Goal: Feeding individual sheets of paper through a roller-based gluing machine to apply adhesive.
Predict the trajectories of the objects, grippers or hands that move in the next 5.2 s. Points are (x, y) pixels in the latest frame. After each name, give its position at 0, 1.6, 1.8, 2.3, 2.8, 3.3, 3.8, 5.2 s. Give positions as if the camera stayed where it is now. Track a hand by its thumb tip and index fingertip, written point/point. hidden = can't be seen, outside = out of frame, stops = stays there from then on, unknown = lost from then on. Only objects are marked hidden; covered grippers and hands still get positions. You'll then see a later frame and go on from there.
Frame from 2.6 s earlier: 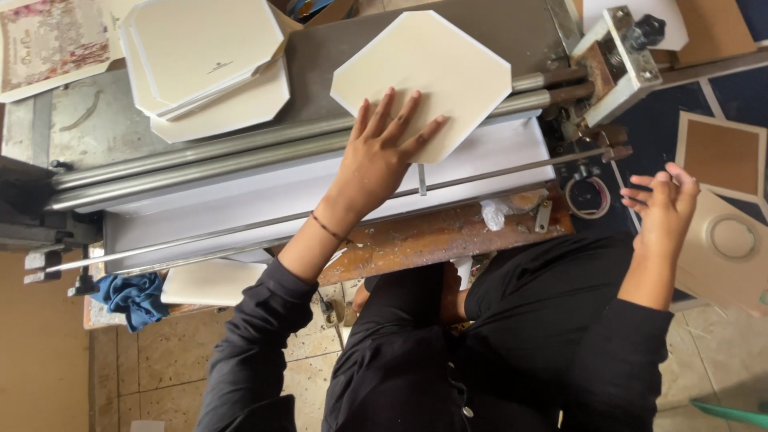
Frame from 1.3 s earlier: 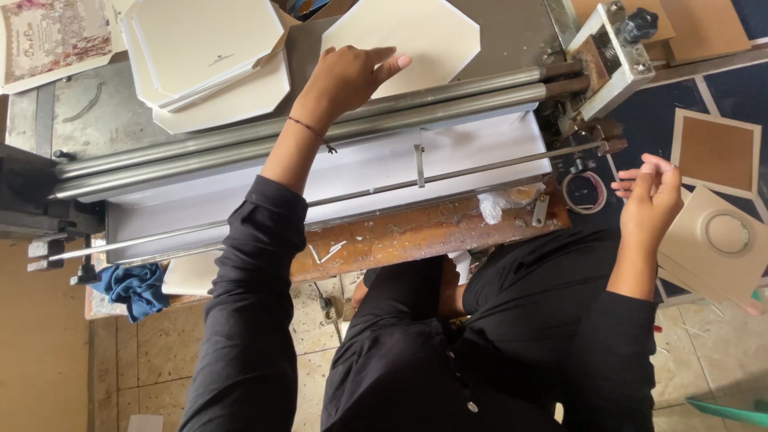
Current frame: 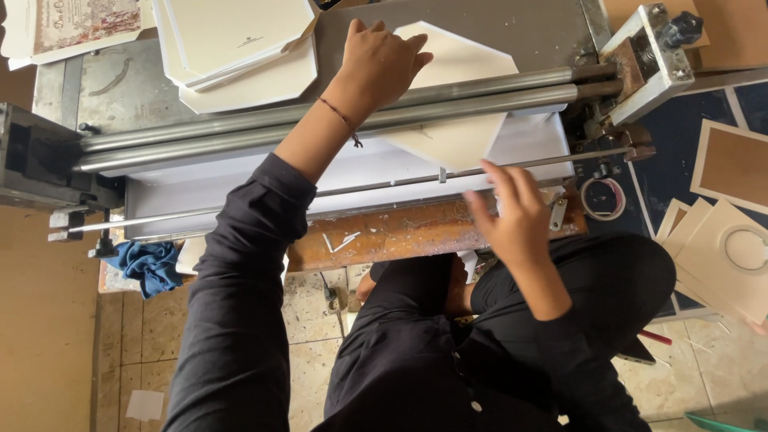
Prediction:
cream octagonal paper sheet: (432, 94) outside outside stops
cream octagonal paper sheet: (238, 26) (243, 9) (242, 12) (233, 18) (356, 18) (386, 21) (418, 57) (541, 218)
left hand: (427, 53)/(410, 53) (298, 57)/(281, 28) (297, 55)/(279, 24) (264, 20)/(268, 39) (412, 38)/(395, 43) (388, 49)/(387, 19) (433, 68)/(413, 82) (301, 55)/(256, 50)
right hand: (468, 188)/(485, 162) outside/(756, 7) (714, 56)/(703, 70) (669, 156)/(669, 147) (661, 169)/(663, 161) (664, 171)/(664, 162) (644, 176)/(655, 158) (668, 269)/(650, 270)

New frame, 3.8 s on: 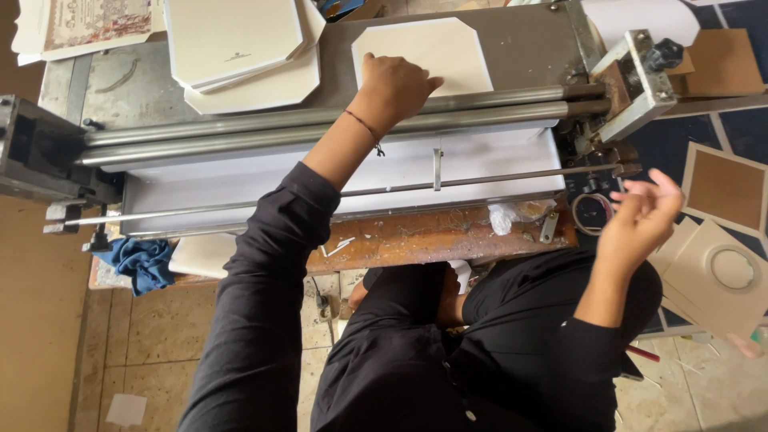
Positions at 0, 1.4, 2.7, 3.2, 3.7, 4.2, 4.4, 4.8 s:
cream octagonal paper sheet: (425, 66) (547, 219) (538, 278) (587, 197) (544, 198) (558, 233) (519, 240) (455, 240)
left hand: (438, 79)/(418, 92) (310, 62)/(266, 55) (300, 56)/(273, 37) (314, 55)/(277, 20) (440, 216)/(460, 178) (544, 319)/(542, 241) (527, 318)/(518, 246) (487, 309)/(462, 243)
right hand: (640, 191)/(651, 174) (663, 274)/(645, 276) (669, 326)/(667, 292) (588, 266)/(598, 256) (556, 246)/(564, 251) (522, 268)/(537, 242) (507, 288)/(510, 244) (474, 256)/(456, 248)

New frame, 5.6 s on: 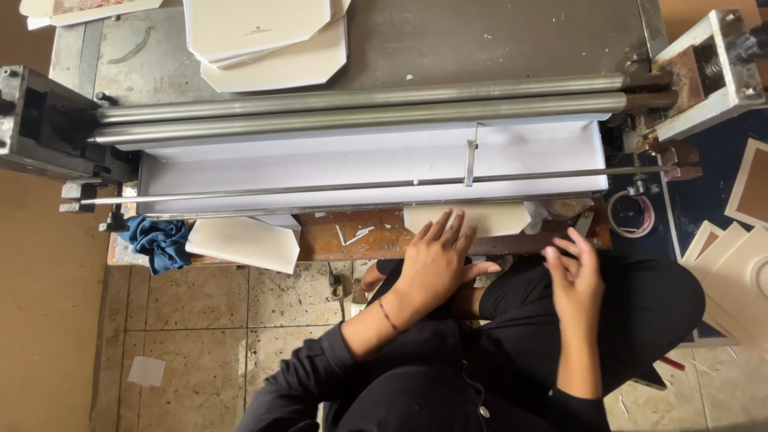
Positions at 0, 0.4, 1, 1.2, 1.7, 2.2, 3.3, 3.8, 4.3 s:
cream octagonal paper sheet: (257, 17) (246, 17) (306, 11) (382, 20) (420, 17) (483, 70) hidden outside outside
cream octagonal paper sheet: hidden hidden (248, 11) (248, 11) (248, 11) (248, 11) outside outside outside
left hand: (498, 267)/(475, 224) (347, 8)/(313, 6) (346, 14)/(360, 2) outside (439, 31)/outside (494, 40)/(480, 7) outside/(272, 2) outside (433, 13)/outside
right hand: (549, 249)/(571, 229) (576, 251)/(564, 266) (566, 256)/(550, 262) (566, 257)/(552, 263) (578, 244)/(555, 250) (537, 198)/(544, 180) unknown

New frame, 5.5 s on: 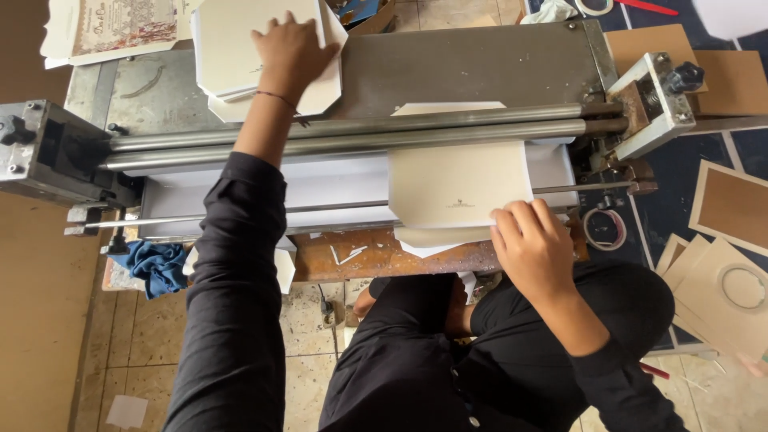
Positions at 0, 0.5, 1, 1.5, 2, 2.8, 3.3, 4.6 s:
cream octagonal paper sheet: (460, 172) (562, 150) (732, 20) (648, 16) stops
cream octagonal paper sheet: (252, 38) (258, 40) (253, 33) (250, 36) (257, 35) (361, 43) (404, 39) (411, 69)
left hand: (340, 44)/(311, 35) (327, 68)/(276, 60) (303, 58)/(275, 53) (292, 57)/(275, 61) (291, 51)/(266, 62) (425, 50)/(393, 67) (400, 77)/(410, 44) (419, 91)/(419, 79)
right hand: (500, 208)/(498, 219) (667, 169)/(669, 167) (738, 53)/(735, 46) (672, 174)/(677, 170) (640, 225)/(658, 209) (604, 230)/(614, 214) (599, 230)/(609, 216) (618, 224)/(615, 212)

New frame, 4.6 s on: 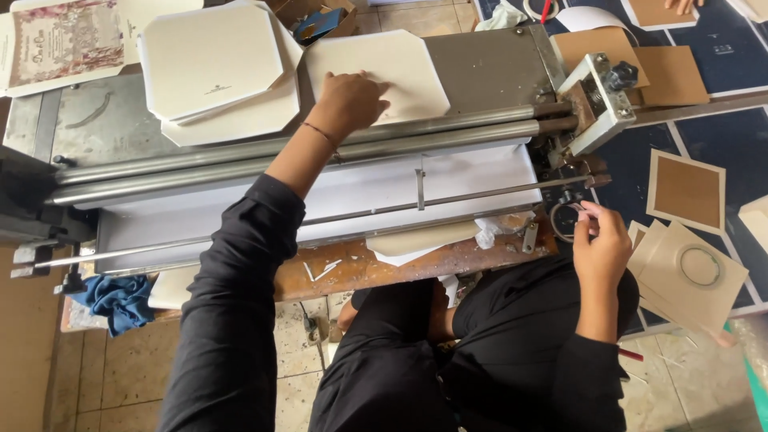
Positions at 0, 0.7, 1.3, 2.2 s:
cream octagonal paper sheet: (378, 82) (401, 173) (490, 180) (692, 187)
left hand: (388, 101)/(387, 90) (349, 88)/(331, 90) (307, 78)/(258, 90) (253, 55)/(226, 59)
right hand: (586, 217)/(582, 206) (428, 222)/(425, 209) (584, 223)/(587, 236) (665, 250)/(674, 263)

